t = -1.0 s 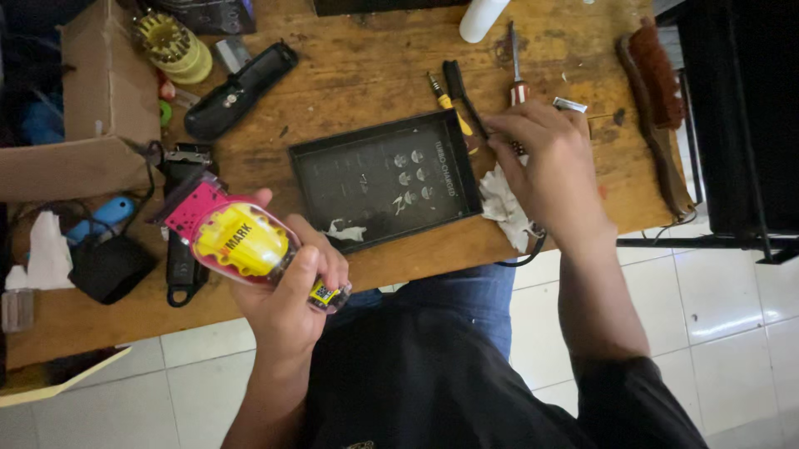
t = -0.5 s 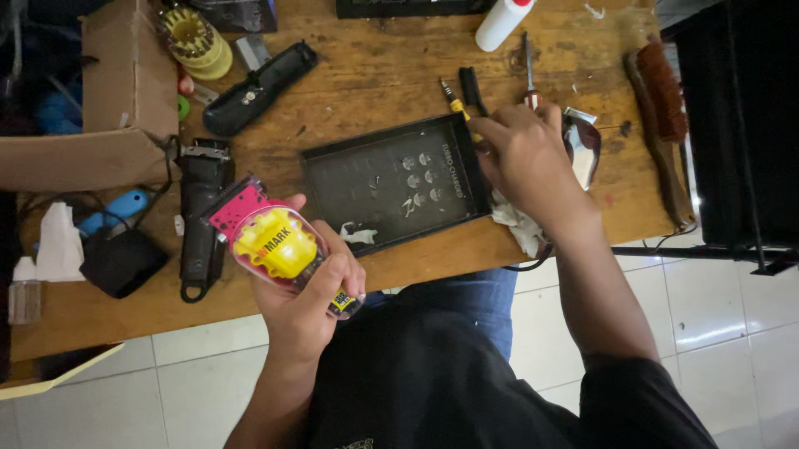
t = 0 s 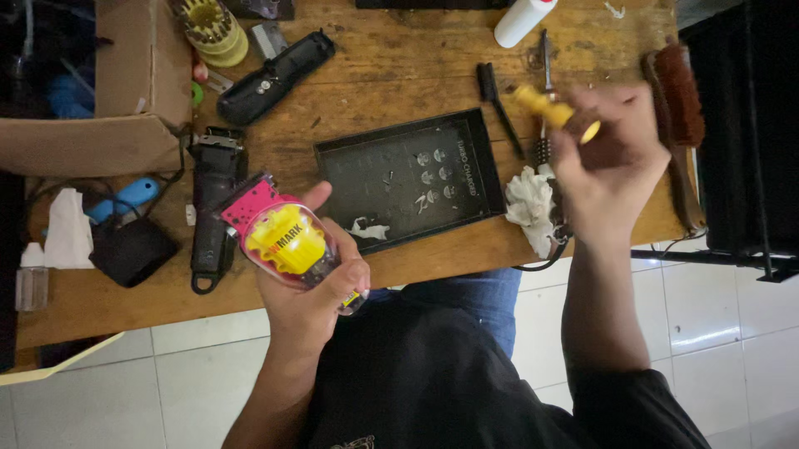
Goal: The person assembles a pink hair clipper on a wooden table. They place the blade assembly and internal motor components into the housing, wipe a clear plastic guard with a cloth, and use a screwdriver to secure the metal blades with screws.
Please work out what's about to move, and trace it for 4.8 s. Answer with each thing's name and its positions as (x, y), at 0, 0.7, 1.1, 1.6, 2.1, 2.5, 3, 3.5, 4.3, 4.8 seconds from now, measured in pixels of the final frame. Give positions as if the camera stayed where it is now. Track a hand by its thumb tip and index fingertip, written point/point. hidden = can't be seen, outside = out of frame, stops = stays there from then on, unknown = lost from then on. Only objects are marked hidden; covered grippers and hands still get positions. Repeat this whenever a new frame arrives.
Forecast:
pink and yellow hair clipper: (290, 243) (303, 245) (305, 244) (327, 230) (329, 226) (340, 226) (363, 229) (389, 239) (400, 250) (402, 249)
yellow-handled screwdriver: (549, 110) (442, 170) (440, 168) (489, 209) (488, 219) (505, 226) (514, 228) (556, 248) (531, 269) (529, 280)
left hand: (360, 262)/(326, 192) (364, 261)/(335, 207) (365, 258)/(338, 208) (387, 249)/(360, 196) (392, 242)/(357, 190) (404, 243)/(369, 189) (419, 254)/(394, 197) (438, 267)/(419, 211) (448, 279)/(435, 235) (455, 277)/(446, 265)
right hand: (550, 129)/(565, 101) (447, 185)/(452, 152) (443, 182)/(446, 151) (535, 217)/(515, 186) (538, 229)/(515, 197) (554, 232)/(530, 202) (554, 229)/(534, 183) (615, 284)/(598, 228) (562, 314)/(573, 250) (558, 328)/(570, 265)

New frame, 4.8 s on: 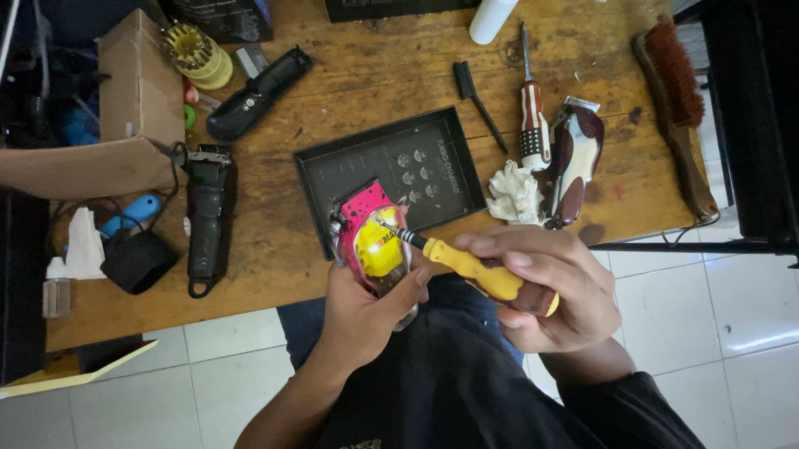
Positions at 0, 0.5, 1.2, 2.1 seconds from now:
pink and yellow hair clipper: (377, 247) (383, 249) (414, 259) (419, 259)
yellow-handled screwdriver: (472, 267) (462, 261) (495, 259) (505, 269)
left hand: (430, 272)/(423, 261) (429, 274)/(423, 271) (454, 289)/(446, 292) (458, 290)/(451, 282)
right hand: (505, 313)/(512, 250) (493, 316)/(505, 263) (527, 327)/(528, 277) (537, 321)/(573, 296)

